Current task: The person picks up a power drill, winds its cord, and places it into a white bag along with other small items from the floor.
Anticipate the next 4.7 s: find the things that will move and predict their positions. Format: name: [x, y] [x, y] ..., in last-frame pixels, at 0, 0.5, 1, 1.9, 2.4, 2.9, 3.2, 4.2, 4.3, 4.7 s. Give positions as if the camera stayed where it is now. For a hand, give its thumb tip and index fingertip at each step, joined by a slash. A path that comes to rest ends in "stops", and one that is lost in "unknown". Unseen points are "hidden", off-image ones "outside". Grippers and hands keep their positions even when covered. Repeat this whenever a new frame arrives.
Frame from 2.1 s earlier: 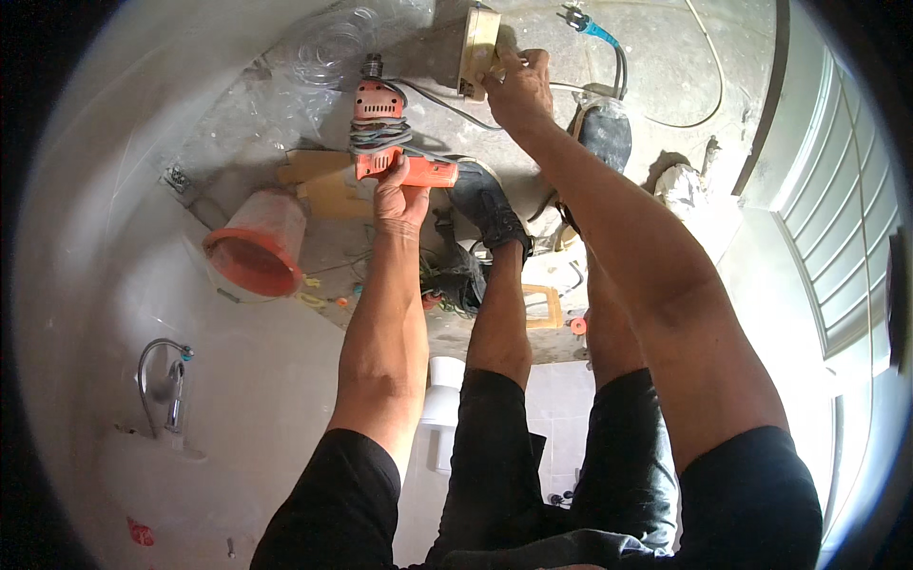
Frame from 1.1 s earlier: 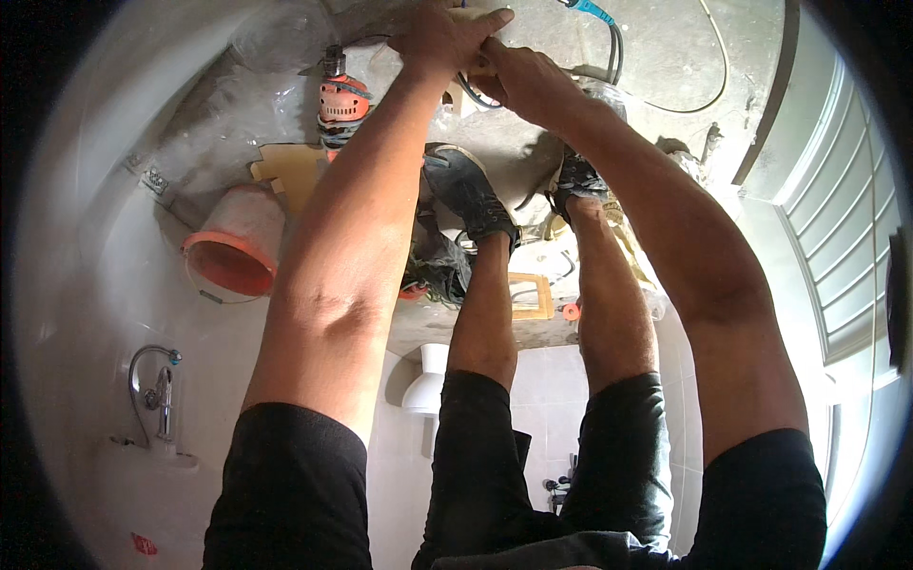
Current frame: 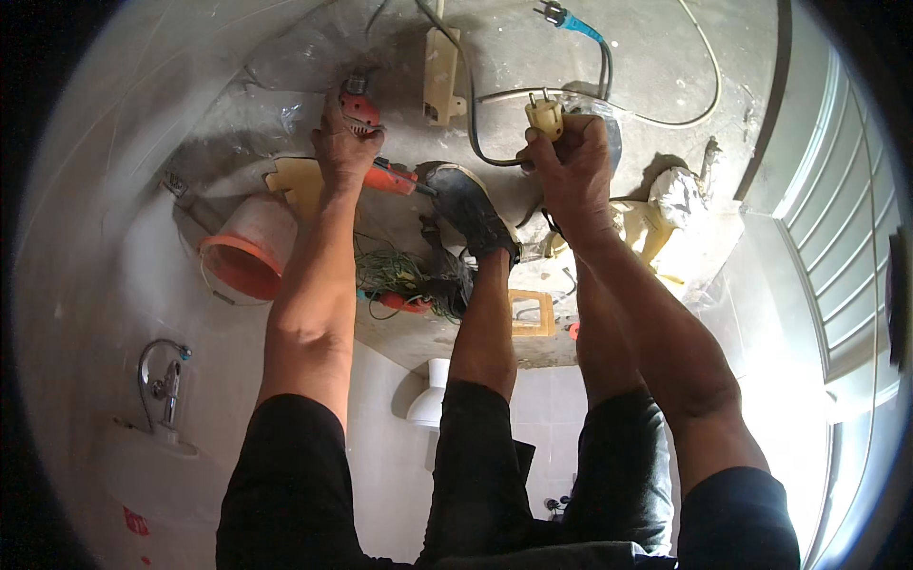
orange power drill with grey cord: [364, 142] [321, 501] outside outside outside outside [538, 560] [636, 388] [647, 369] [639, 350]
cream canvas tote bag: [642, 235] [642, 235] [642, 235] [642, 235] [642, 235] [642, 235] [642, 235] [642, 235] [642, 235] [616, 238]
left hand: [382, 130]/[337, 90] [323, 507]/[339, 425] outside outside outside outside/[510, 569] [538, 558]/[509, 534] [616, 367]/[623, 346] [627, 329]/[624, 308] [621, 248]/[610, 236]
right hand: [531, 133]/[556, 123] [638, 285]/[697, 263] outside outside outside [537, 568]/[547, 557] [539, 559]/[534, 544] [630, 399]/[634, 360] [644, 376]/[648, 345] [635, 359]/[643, 322]

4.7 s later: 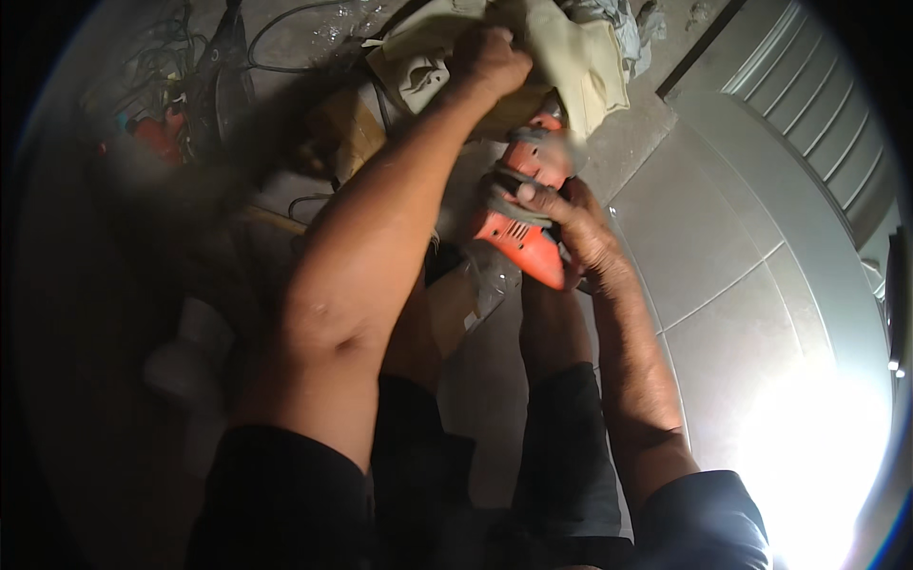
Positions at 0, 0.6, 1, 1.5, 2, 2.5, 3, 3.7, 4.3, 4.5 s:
orange power drill with grey cord: [525, 199] [533, 188] [508, 146] [477, 101] hidden hidden hidden hidden hidden hidden
cream canvas tote bag: [514, 57] [553, 86] [567, 132] [466, 89] [473, 116] [346, 138] [363, 130] [457, 86] [469, 79] [497, 81]
crumpled white rag: [621, 26] [621, 26] [621, 26] [621, 26] [621, 26] [621, 26] [562, 22] [629, 23] hidden hidden
left hand: [523, 54]/[510, 44] [564, 249]/[583, 183] [514, 341]/[523, 298] [394, 226]/[357, 138] [348, 284]/[331, 190] [381, 275]/[382, 190] [385, 257]/[400, 209] [585, 239]/[575, 186] [400, 251]/[414, 262] [433, 247]/[452, 260]
right hand: [528, 187]/[531, 171] [551, 185]/[527, 175] [588, 131]/[569, 125] [491, 87]/[508, 64] [596, 67]/[601, 65] [578, 97]/[580, 102] [543, 81]/[544, 62] [619, 76]/[640, 56] [676, 41]/[692, 26] [576, 118]/[627, 62]

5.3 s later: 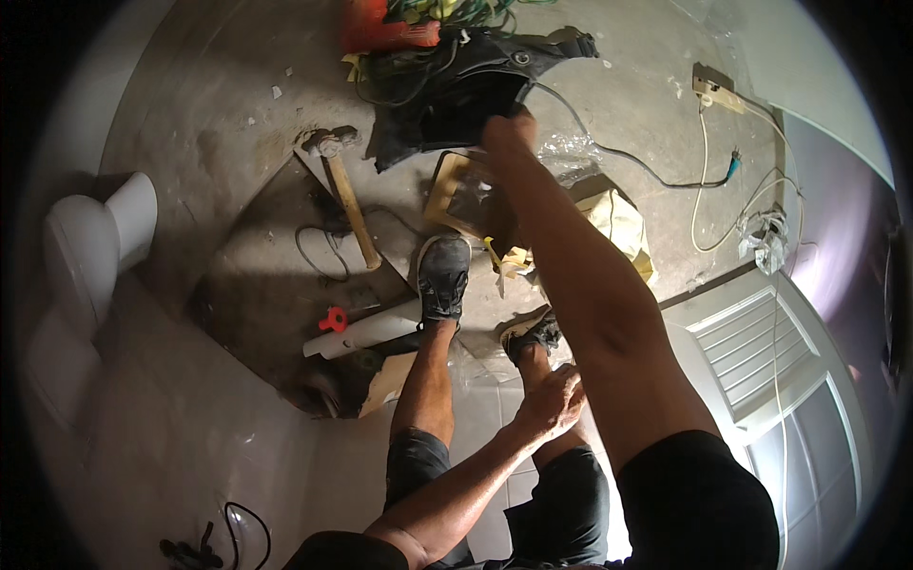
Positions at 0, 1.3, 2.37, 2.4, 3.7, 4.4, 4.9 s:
cream canvas tote bag: [613, 235] [584, 259] [578, 287] [582, 286] [570, 276] [560, 280] [571, 267]
black zippered waist pouch: [456, 97] [533, 121] [533, 121] [533, 121] [533, 121] [547, 129] [544, 117]
small open cardboard box: [471, 199] [463, 207] [545, 232] [548, 232] [691, 101] stops
left hand: [584, 392]/[586, 379] [590, 377]/[577, 356] [610, 380]/[595, 360] [610, 379]/[594, 360] [605, 371]/[590, 353] [571, 339]/[559, 324] [542, 334]/[535, 321]
right hand: [487, 116]/[498, 104] [456, 209]/[442, 186] [503, 185]/[489, 176] [503, 183]/[491, 173] [555, 204]/[581, 176] [594, 156]/[613, 144] [549, 178]/[552, 162]

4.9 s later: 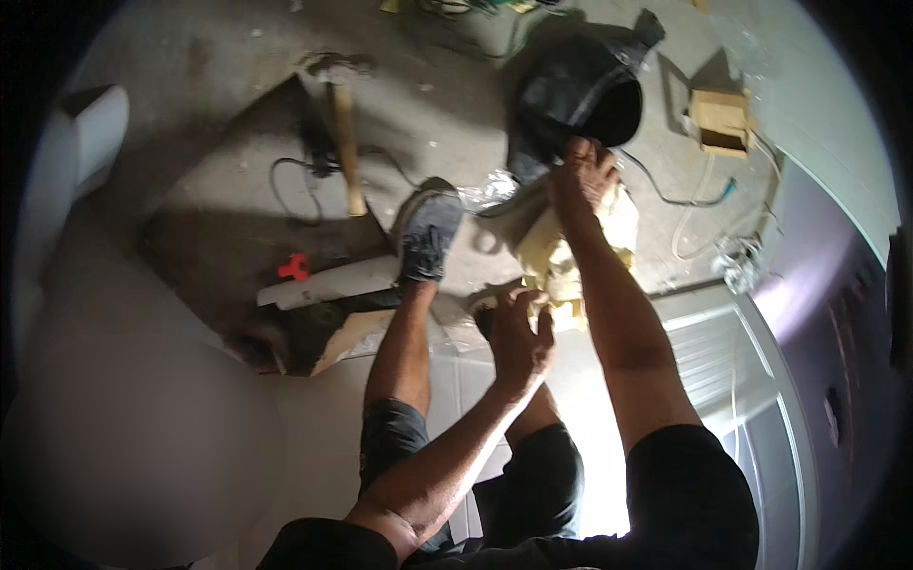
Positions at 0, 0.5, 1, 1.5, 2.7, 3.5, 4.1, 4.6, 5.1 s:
cream canvas tote bag: [578, 249] [572, 260] [570, 259] [580, 256] [597, 253] stops
black zippered waist pouch: [582, 100] [575, 101] [567, 99] [580, 98] [581, 100] [575, 106] [576, 132] [528, 341] [597, 384]
left hand: [544, 311]/[539, 296] [534, 299]/[531, 287] [530, 302]/[530, 297] [533, 296]/[530, 292] [529, 149]/[543, 154] [528, 159]/[538, 171] [534, 110]/[502, 89] [482, 321]/[482, 306] [597, 372]/[583, 348]
right hand: [568, 159]/[575, 144] [573, 168]/[583, 157] [551, 158]/[555, 152] [559, 156]/[563, 151] [564, 174]/[571, 169] [642, 99]/[664, 109] [576, 160]/[577, 162] [636, 267]/[601, 248] [604, 398]/[620, 358]

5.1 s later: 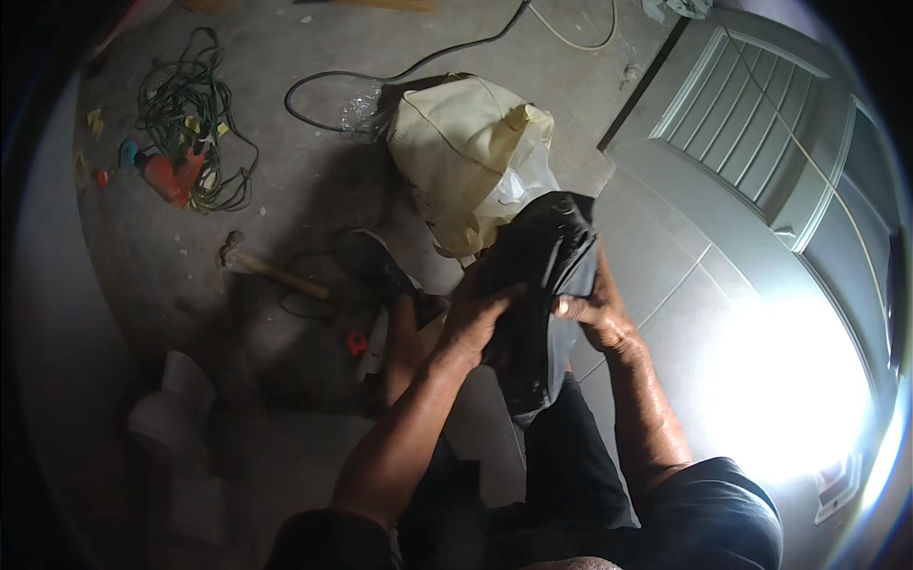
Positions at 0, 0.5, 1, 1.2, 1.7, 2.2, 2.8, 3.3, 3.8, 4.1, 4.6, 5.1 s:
cream canvas tote bag: [468, 157] [458, 153] [488, 160] [468, 155] [429, 170] [422, 154] [430, 163] [416, 155] [432, 158] [452, 182] [599, 236] [579, 225]
black zippered waist pouch: [542, 292] [560, 294] [491, 285] [477, 255] [437, 187] [435, 151] [425, 135] [414, 121] [444, 121] [470, 183] hidden hidden
left hand: [521, 284]/[513, 260] [504, 131]/[494, 123] [497, 141]/[485, 129] [476, 141]/[464, 129] [359, 208]/[357, 200] [376, 201]/[372, 191] [382, 110]/[378, 114] [352, 97]/[322, 112] [422, 96]/[411, 99] [488, 295]/[496, 254] [392, 457]/[369, 430] [418, 442]/[394, 425]
right hand: [552, 306]/[584, 227] [595, 267]/[570, 258] [520, 238]/[494, 238] [519, 206]/[492, 202] [483, 158]/[505, 149] [467, 171]/[486, 159] [545, 231]/[540, 252] [523, 248]/[522, 263] [559, 243]/[547, 253] [481, 211]/[468, 200] [648, 373]/[640, 371] [645, 304]/[645, 307]

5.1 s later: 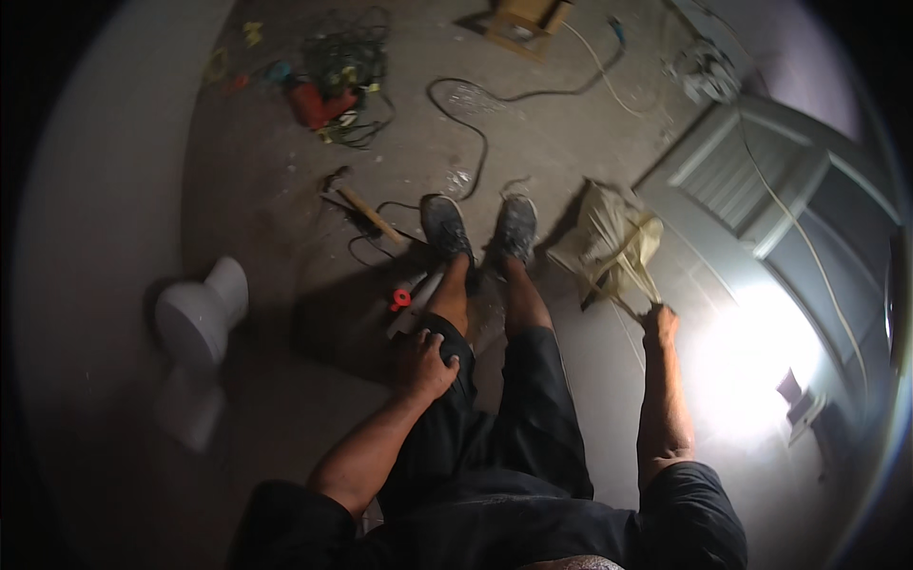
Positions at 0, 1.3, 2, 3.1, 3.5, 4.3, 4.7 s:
cream canvas tote bag: [606, 242] [610, 222] [610, 222] [610, 222] [610, 222] hidden hidden
black power cord with blue plug: [442, 85] [442, 85] [500, 109] [468, 193] [501, 212] [413, 137] [387, 286]
left hand: [452, 357]/[438, 337] [481, 367]/[460, 348] [477, 375]/[458, 356] [343, 470]/[342, 457] [190, 447]/[204, 445] [269, 468]/[291, 461] outside
right hand: [646, 307]/[646, 310] [482, 218]/[484, 210] [389, 209]/[379, 199] [420, 432]/[436, 402] [705, 213]/[726, 229] unknown

